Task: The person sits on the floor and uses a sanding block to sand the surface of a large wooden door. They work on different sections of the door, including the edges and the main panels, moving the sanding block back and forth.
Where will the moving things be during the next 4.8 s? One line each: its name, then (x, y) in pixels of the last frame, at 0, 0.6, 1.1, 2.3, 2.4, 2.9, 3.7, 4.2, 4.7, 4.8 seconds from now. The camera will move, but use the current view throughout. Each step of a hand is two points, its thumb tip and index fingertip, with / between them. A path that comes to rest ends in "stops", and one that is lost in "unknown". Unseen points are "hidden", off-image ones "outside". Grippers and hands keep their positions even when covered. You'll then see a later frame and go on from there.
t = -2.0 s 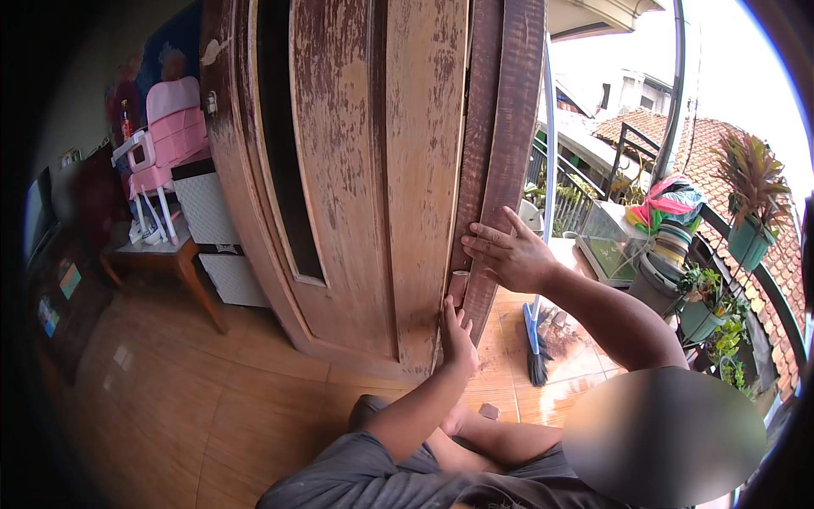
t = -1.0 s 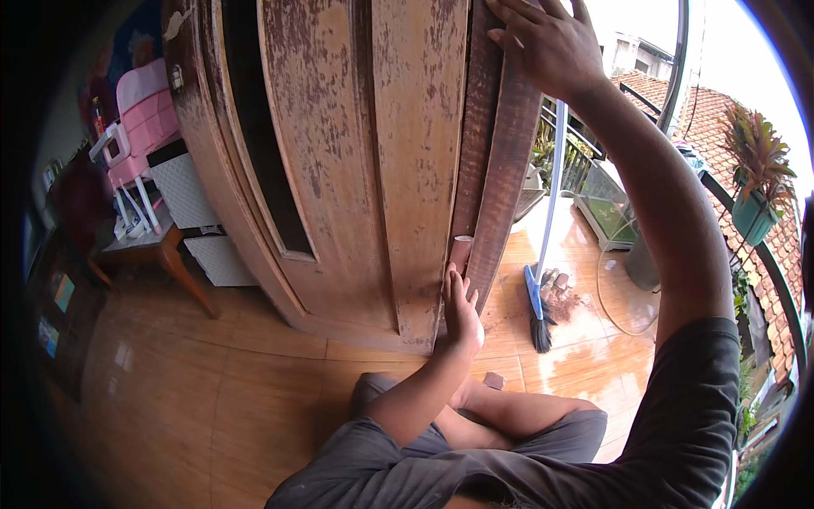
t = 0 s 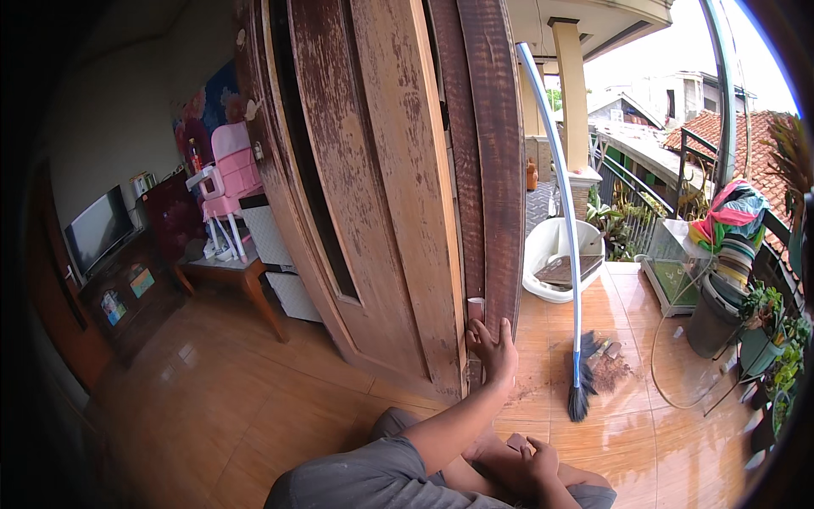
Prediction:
folded reddish-brown sandpaper strip: (474, 316) (465, 313) (469, 313) (486, 334) (484, 329) (478, 349) (505, 412) (499, 278) (494, 318) (493, 318)
left hand: (503, 320)/(474, 322) (474, 326)/(467, 321) (478, 328)/(470, 321) (483, 355)/(478, 349) (481, 355)/(476, 349) (468, 364)/(468, 363) (493, 409)/(496, 402) (502, 426)/(509, 428) (433, 412)/(441, 409) (390, 400)/(396, 396)
right hand: (524, 448)/(530, 441) (516, 438)/(518, 432) (521, 440)/(525, 432) (519, 454)/(527, 447) (519, 453)/(527, 445) (519, 452)/(527, 445) (505, 412)/(505, 407) (497, 299)/(486, 281) (495, 341)/(484, 314) (493, 340)/(485, 314)

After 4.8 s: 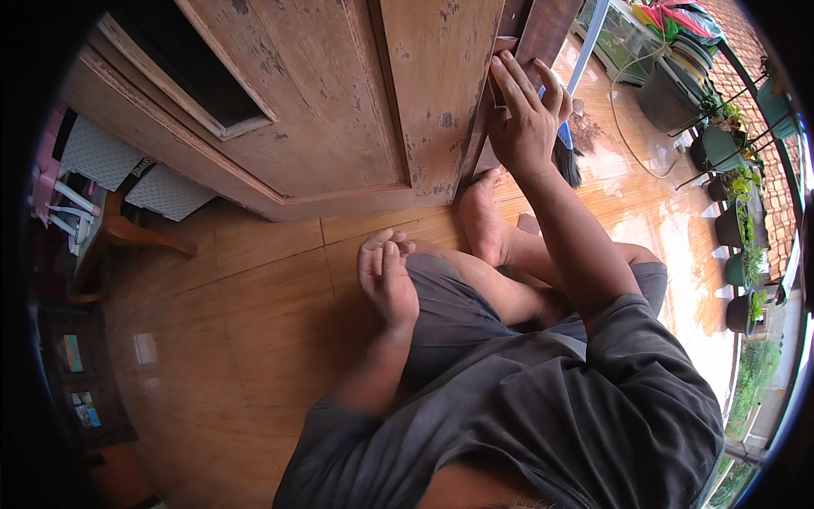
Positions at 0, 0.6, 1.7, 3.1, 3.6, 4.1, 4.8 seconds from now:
folded reddish-brown sandpaper strip: (501, 70) (508, 68) hidden (481, 87) (480, 89) (487, 26) (484, 85)
left hand: (385, 248)/(388, 236) (319, 360)/(295, 357) (321, 347)/(289, 335) (310, 237)/(317, 223) (466, 275)/(465, 270) (471, 266)/(470, 263) (476, 224)/(465, 181)
right hand: (504, 102)/(490, 64) (499, 90)/(495, 58) (529, 101)/(525, 76) (474, 93)/(473, 67) (475, 97)/(468, 69) (480, 73)/(476, 43) (474, 90)/(474, 62)

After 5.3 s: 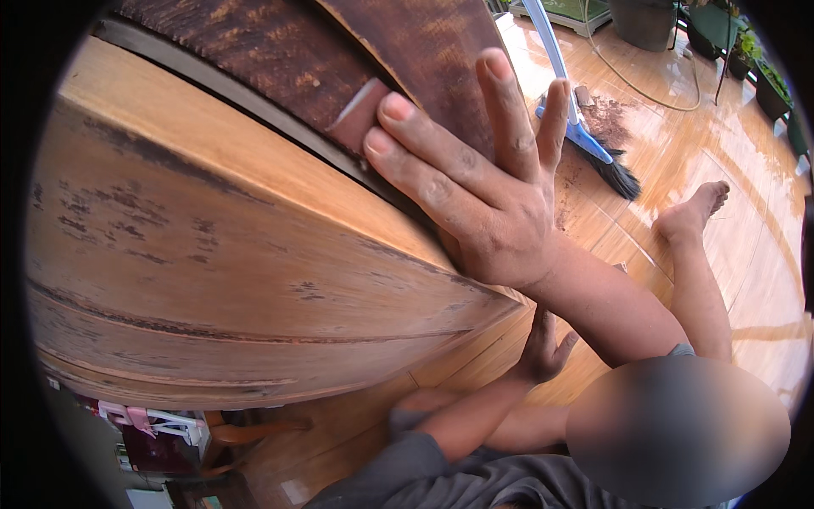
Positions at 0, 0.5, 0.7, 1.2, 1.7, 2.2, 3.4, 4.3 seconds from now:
folded reddish-brown sandpaper strip: (371, 127) (342, 96) (458, 209) (452, 199) (460, 205) (455, 203) (410, 151) (455, 207)
left hand: (573, 331)/(552, 289) (559, 319)/(537, 283) (561, 318)/(542, 283) (562, 318)/(539, 281) (562, 317)/(540, 280) (560, 316)/(539, 279) (553, 311)/(536, 279) (548, 313)/(545, 289)
right hand: (440, 207)/(408, 173) (429, 196)/(394, 157) (450, 228)/(416, 193) (446, 218)/(413, 193) (454, 220)/(423, 200) (445, 220)/(411, 190) (451, 211)/(422, 189) (470, 236)/(446, 217)

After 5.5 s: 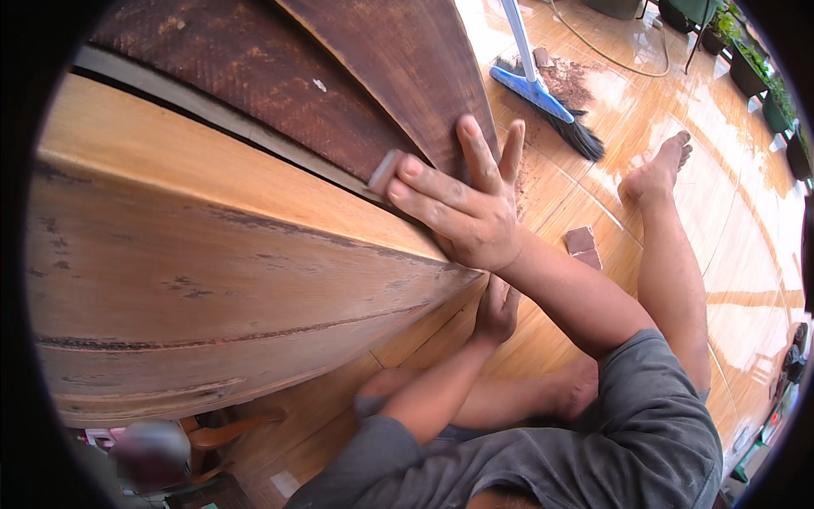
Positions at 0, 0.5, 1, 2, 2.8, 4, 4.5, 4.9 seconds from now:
folded reddish-brown sandpaper strip: (396, 179) (353, 158) (359, 172) (432, 215) (393, 196) (511, 234) (521, 317) (507, 327)
left hand: (517, 278)/(506, 253) (515, 277)/(503, 250) (509, 274)/(500, 249) (514, 276)/(503, 252) (511, 277)/(502, 254) (517, 294)/(512, 275) (513, 312)/(514, 304) (499, 313)/(500, 315)
right hand: (415, 207)/(392, 190) (414, 206)/(387, 190) (410, 209)/(379, 196) (434, 222)/(408, 206) (431, 221)/(405, 210) (525, 234)/(520, 227) (531, 324)/(529, 317) (517, 330)/(521, 327)

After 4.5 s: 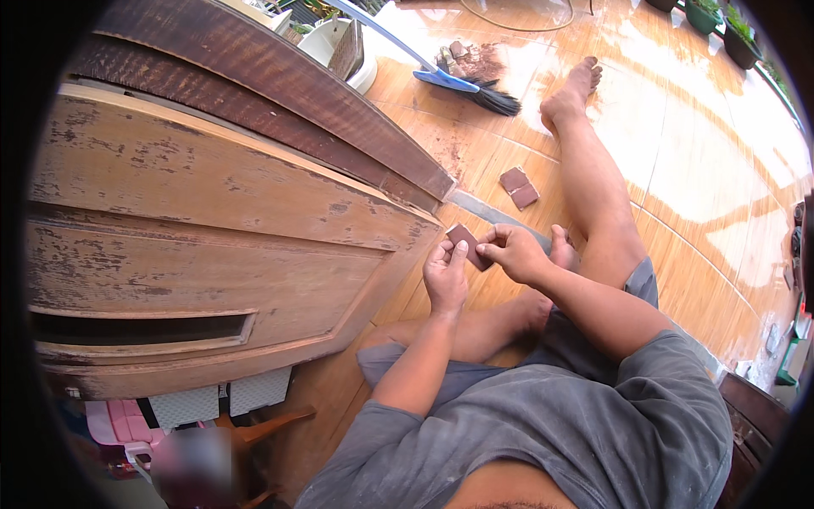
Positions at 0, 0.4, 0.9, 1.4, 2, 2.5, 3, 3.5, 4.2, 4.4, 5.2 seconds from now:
folded reddish-brown sandpaper strip: (469, 247) (471, 266) (470, 260) (463, 256) (461, 266) (428, 180) (303, 133) (328, 145) (272, 111) (345, 152) (377, 176)
left hand: (458, 242)/(460, 237) (463, 258)/(466, 262) (468, 260)/(458, 249) (461, 258)/(448, 246) (457, 260)/(460, 247) (466, 244)/(467, 242) (498, 253)/(499, 249) (507, 257)/(508, 253) stops
right hand: (479, 250)/(481, 248) (475, 263)/(480, 261) (475, 253)/(475, 217) (471, 265)/(462, 223) (466, 280)/(452, 251) (445, 201)/(426, 181) (300, 146)/(274, 136) (328, 159)/(301, 150) (313, 151)/(286, 137) (344, 169)/(322, 157) (388, 192)/(370, 183)

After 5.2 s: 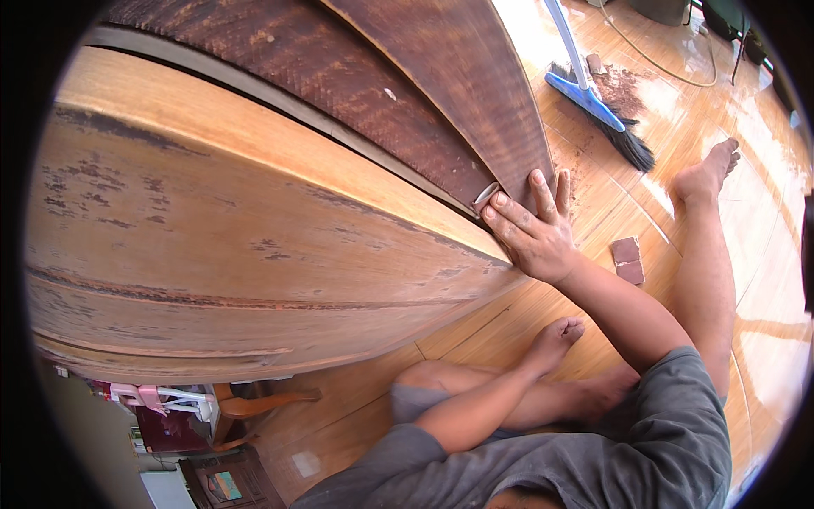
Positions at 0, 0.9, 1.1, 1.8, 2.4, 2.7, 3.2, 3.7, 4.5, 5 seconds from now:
folded reddish-brown sandpaper strip: (491, 204) (495, 248) (496, 252) (506, 263) (484, 255) (471, 249) (485, 255) (424, 244) (445, 242) (454, 248)
right hand: (496, 227)/(482, 213) (493, 294)/(483, 254) (492, 267)/(502, 237) (500, 265)/(501, 237) (471, 253)/(483, 235) (452, 256)/(470, 231) (471, 263)/(486, 244) (436, 263)/(447, 231) (449, 259)/(465, 236) (440, 254)/(455, 232)

